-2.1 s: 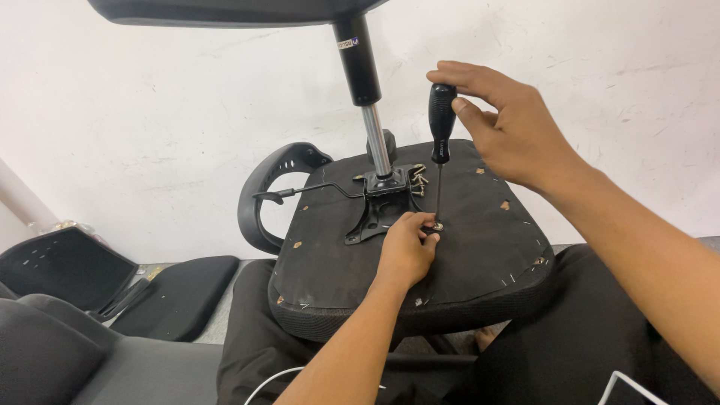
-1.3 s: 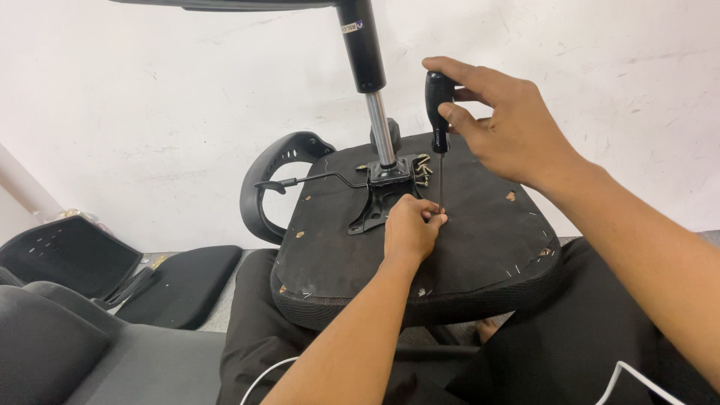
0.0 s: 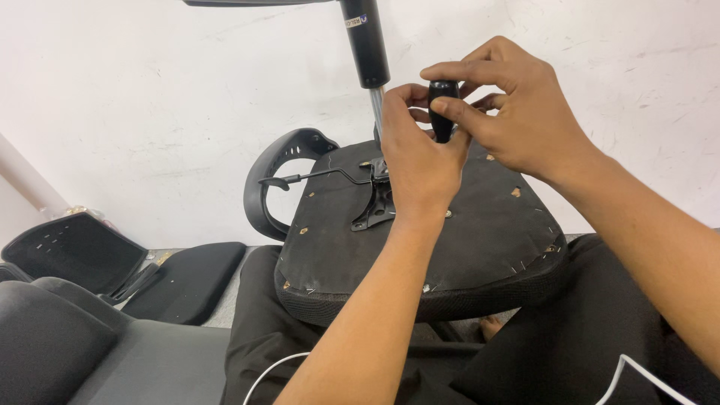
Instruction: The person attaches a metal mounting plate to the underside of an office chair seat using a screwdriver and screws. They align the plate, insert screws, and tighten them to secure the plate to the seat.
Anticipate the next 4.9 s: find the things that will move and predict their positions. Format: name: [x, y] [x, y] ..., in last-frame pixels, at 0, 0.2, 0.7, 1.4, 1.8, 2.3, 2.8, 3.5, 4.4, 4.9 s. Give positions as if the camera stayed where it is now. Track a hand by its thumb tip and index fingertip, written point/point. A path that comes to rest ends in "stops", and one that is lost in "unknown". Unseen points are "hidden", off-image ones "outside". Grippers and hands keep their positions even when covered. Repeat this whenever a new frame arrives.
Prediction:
black-handled screwdriver: [443, 133] [443, 129] [450, 122] [458, 120] [457, 128] [461, 123] [452, 123] [455, 123] [453, 125] [440, 133]
left hand: [472, 115]/[426, 94] [468, 103]/[431, 94] [474, 99]/[446, 76] [446, 204]/[428, 186] [443, 208]/[442, 200] [448, 213]/[444, 204] [444, 212]/[443, 205] [444, 212]/[443, 205] [444, 212]/[445, 207] [438, 209]/[444, 205]
right hand: [439, 107]/[427, 75] [446, 91]/[426, 64] [461, 85]/[441, 58] [457, 92]/[453, 35] [446, 108]/[451, 55] [458, 95]/[457, 37] [454, 95]/[443, 34] [457, 96]/[452, 43] [464, 84]/[448, 46] [443, 96]/[423, 54]

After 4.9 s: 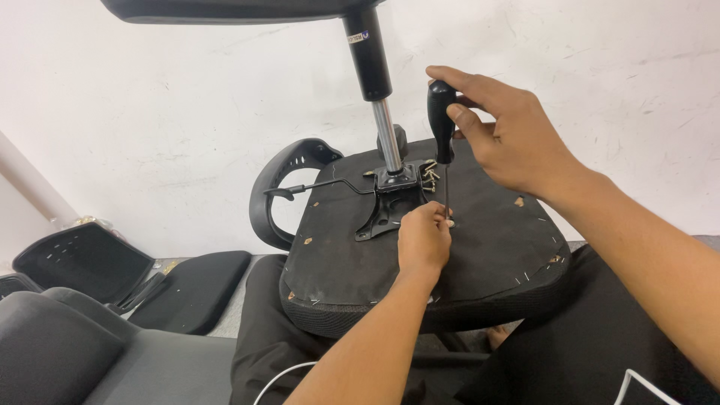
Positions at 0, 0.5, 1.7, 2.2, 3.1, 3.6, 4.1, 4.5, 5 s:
black-handled screwdriver: [444, 146] [453, 144] [458, 138] [458, 141] [459, 141] [453, 141] [453, 139] [447, 142] [443, 145]
right hand: [448, 110]/[427, 69] [458, 104]/[438, 71] [474, 105]/[453, 65] [470, 104]/[449, 66] [450, 111]/[460, 66] [449, 115]/[449, 67] [451, 109]/[459, 64] [448, 116]/[444, 71] [444, 122]/[432, 79]

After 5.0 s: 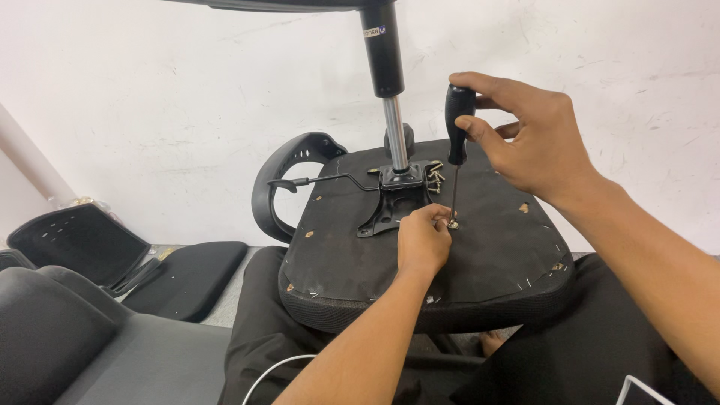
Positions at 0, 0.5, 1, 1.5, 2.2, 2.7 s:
black-handled screwdriver: [458, 147] [460, 149] [461, 136] [467, 135] [473, 138] [472, 141]
left hand: [444, 222]/[453, 214] [449, 218]/[451, 205] [487, 118]/[441, 91] [493, 115]/[461, 107] [503, 118]/[470, 104] [492, 134]/[460, 110]
right hand: [461, 124]/[452, 79] [454, 127]/[452, 81] [463, 115]/[452, 84] [477, 102]/[462, 76] [472, 109]/[461, 75] [479, 114]/[469, 59]

